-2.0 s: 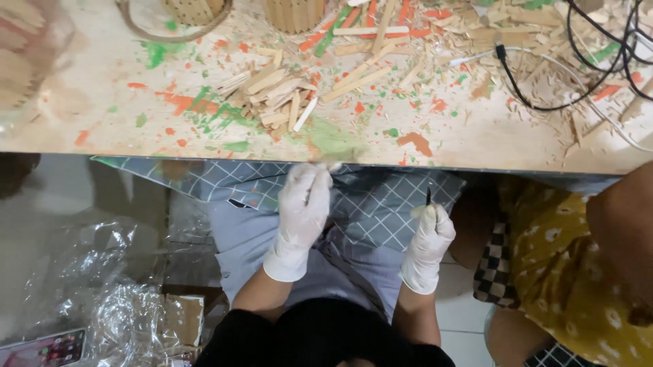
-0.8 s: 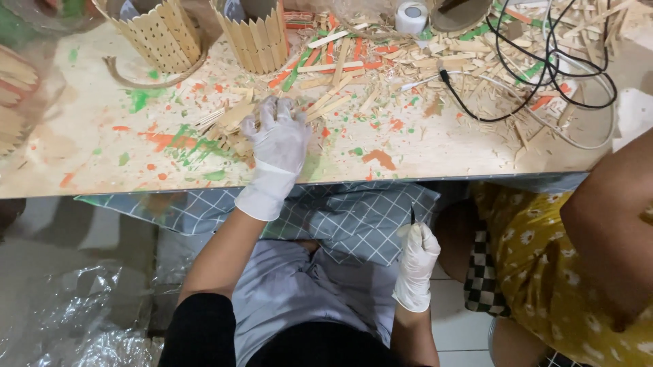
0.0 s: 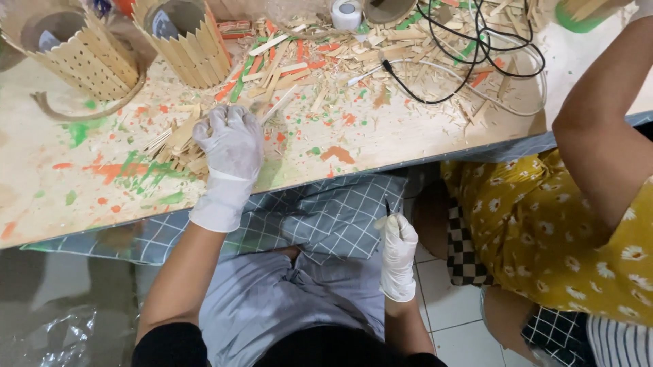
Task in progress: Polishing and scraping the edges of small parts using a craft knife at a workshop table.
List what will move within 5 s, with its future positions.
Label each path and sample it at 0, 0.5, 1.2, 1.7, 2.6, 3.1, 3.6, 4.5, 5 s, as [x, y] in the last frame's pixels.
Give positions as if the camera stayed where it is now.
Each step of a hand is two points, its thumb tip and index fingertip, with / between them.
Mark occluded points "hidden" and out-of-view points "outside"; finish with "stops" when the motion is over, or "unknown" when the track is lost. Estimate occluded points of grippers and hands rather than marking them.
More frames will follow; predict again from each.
black craft knife: [388, 208] [404, 192] [393, 170] [393, 167] [394, 166] [393, 162] [394, 161] [486, 174] [444, 184]
wooden craft stick: [278, 106] [389, 148] [383, 150] [388, 149] [389, 149] [390, 149] [393, 149] [393, 144] [389, 195]
left hand: [249, 118]/[247, 123] [356, 148]/[356, 154] [352, 135]/[354, 129] [378, 159]/[369, 150] [377, 152]/[366, 151] [380, 144]/[377, 153] [386, 150]/[381, 159] [383, 157]/[377, 157] [377, 205]/[373, 199]
right hand: [389, 214]/[376, 225] [397, 207]/[408, 185] [389, 206]/[392, 179] [392, 204]/[392, 178] [392, 204]/[393, 179] [393, 201]/[391, 174] [393, 211]/[391, 185] [456, 207]/[493, 178] [411, 198]/[419, 185]

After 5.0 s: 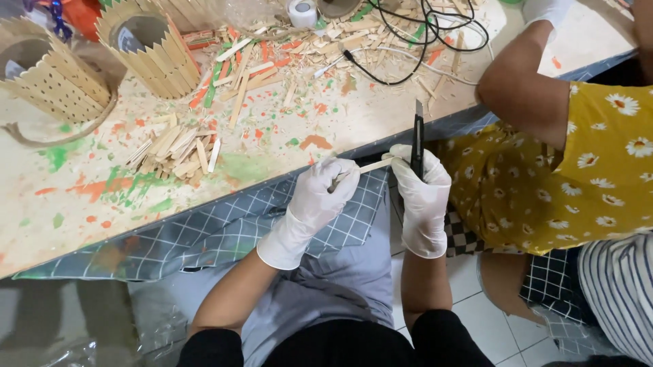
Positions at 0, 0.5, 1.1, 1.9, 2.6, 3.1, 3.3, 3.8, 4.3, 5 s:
black craft knife: [417, 143] [407, 149] [398, 189] [345, 209] [366, 161] [333, 220] [332, 220] [332, 214] [330, 230] [329, 225]
wooden craft stick: [371, 166] [362, 169] [350, 176] [340, 247] [298, 208] [303, 213] [301, 213] [298, 217] [296, 222] [282, 215]
left hand: [361, 174]/[356, 169] [351, 175]/[348, 171] [337, 179]/[338, 175] [341, 267]/[342, 267] [296, 214]/[305, 230] [299, 220]/[300, 238] [299, 220]/[298, 238] [282, 221]/[292, 234] [292, 227]/[296, 242] [279, 220]/[291, 231]
right hand: [391, 162]/[396, 148] [381, 165]/[387, 152] [366, 181]/[372, 177] [366, 208]/[370, 207] [369, 173]/[361, 158] [333, 226]/[334, 219] [331, 226]/[334, 221] [330, 217]/[330, 221] [327, 235]/[331, 231] [327, 230]/[331, 230]

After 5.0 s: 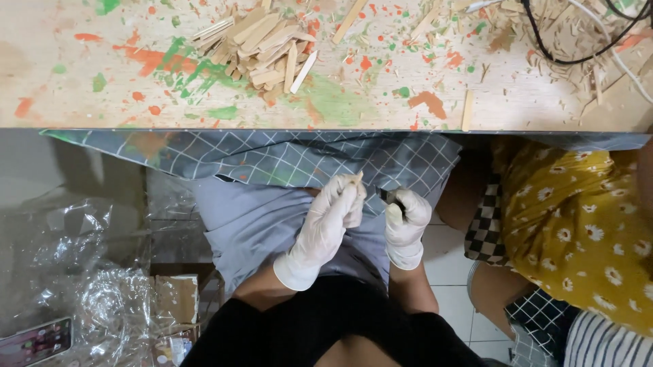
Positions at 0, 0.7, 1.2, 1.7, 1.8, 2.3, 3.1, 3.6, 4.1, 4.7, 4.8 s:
black craft knife: [392, 199] [420, 170] [382, 201] [409, 164] [404, 184] [395, 158] [396, 199] [409, 165] [393, 201] [385, 201] [384, 194]
wooden craft stick: [358, 178] [366, 188] [357, 185] [373, 202] [360, 192] [407, 238] [359, 183] [410, 239] [363, 184] stops
left hand: [352, 182]/[362, 201] [374, 201]/[379, 214] [353, 188]/[355, 205] [380, 216]/[386, 223] [358, 197]/[363, 209] [399, 227]/[401, 240] [355, 187]/[363, 202] [396, 230]/[399, 245] [358, 185]/[370, 195] [366, 192]/[367, 205] [367, 195]/[367, 204]
right hand: [391, 206]/[389, 202] [421, 182]/[406, 189] [380, 208]/[383, 203] [408, 175]/[395, 188] [403, 189]/[393, 196] [397, 176]/[393, 189] [394, 208]/[391, 204] [405, 176]/[400, 185] [392, 208]/[391, 205] [385, 204]/[387, 203] [385, 196]/[383, 202]

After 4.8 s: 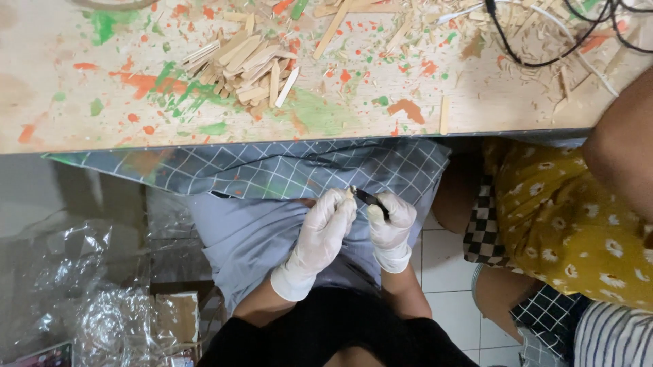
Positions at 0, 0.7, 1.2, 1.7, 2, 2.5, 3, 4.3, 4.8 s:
black craft knife: [370, 200] [376, 206] [389, 189] [375, 197] [366, 204] [378, 176] [379, 191] [513, 274] [540, 344]
wooden craft stick: [349, 193] [350, 194] [350, 191] [352, 182] [347, 186] [336, 180] [350, 193] hidden hidden
left hand: [353, 201]/[353, 210] [345, 195]/[353, 211] [337, 188]/[354, 190] [349, 194]/[354, 184] [345, 191]/[345, 184] [334, 198]/[341, 196] [342, 192]/[350, 204] [406, 120]/[396, 103] [440, 109]/[428, 107]
right hand: [371, 201]/[371, 208] [376, 212]/[377, 208] [392, 195]/[384, 203] [375, 206]/[375, 210] [368, 209]/[365, 221] [382, 192]/[379, 207] [380, 196]/[377, 205] [489, 274]/[457, 280] [527, 273]/[500, 264]

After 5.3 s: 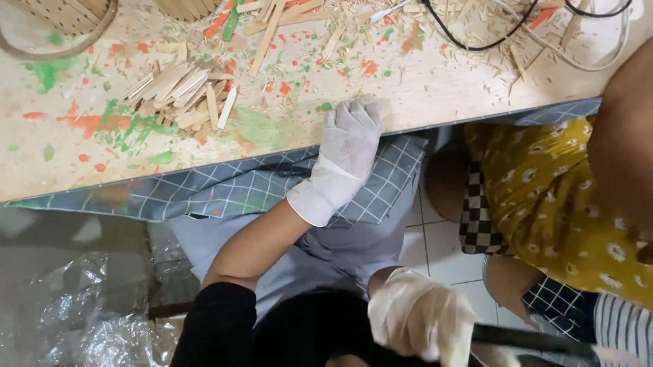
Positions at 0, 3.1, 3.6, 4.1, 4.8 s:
black craft knife: [520, 341] hidden hidden hidden [316, 219]
left hand: [366, 111]/[361, 118] [271, 217]/[281, 224] [265, 217]/[276, 224] [264, 210]/[277, 217] [277, 215]/[289, 226]

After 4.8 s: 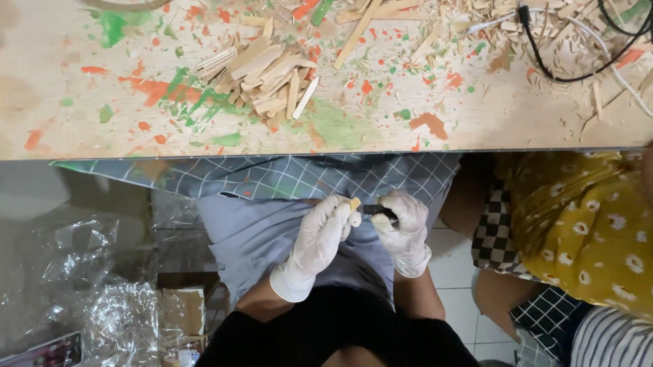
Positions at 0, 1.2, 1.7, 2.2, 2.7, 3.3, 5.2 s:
black craft knife: [377, 210] [374, 214] [368, 217] [377, 224] [413, 190] [379, 223] [419, 194]
short wooden stick piece: [354, 205] [352, 205] [348, 210] [349, 217] [374, 240] [353, 213] [262, 45]
left hand: [347, 202]/[358, 214] [347, 207]/[355, 221] [356, 234]/[365, 249] [343, 221]/[354, 235] [366, 241]/[374, 251] [348, 219]/[351, 227] [276, 66]/[256, 48]
right hand: [373, 217]/[378, 205] [369, 221]/[372, 212] [373, 210]/[372, 213] [371, 230]/[367, 220] [407, 191]/[398, 197] [372, 228]/[370, 219] [423, 202]/[424, 185]

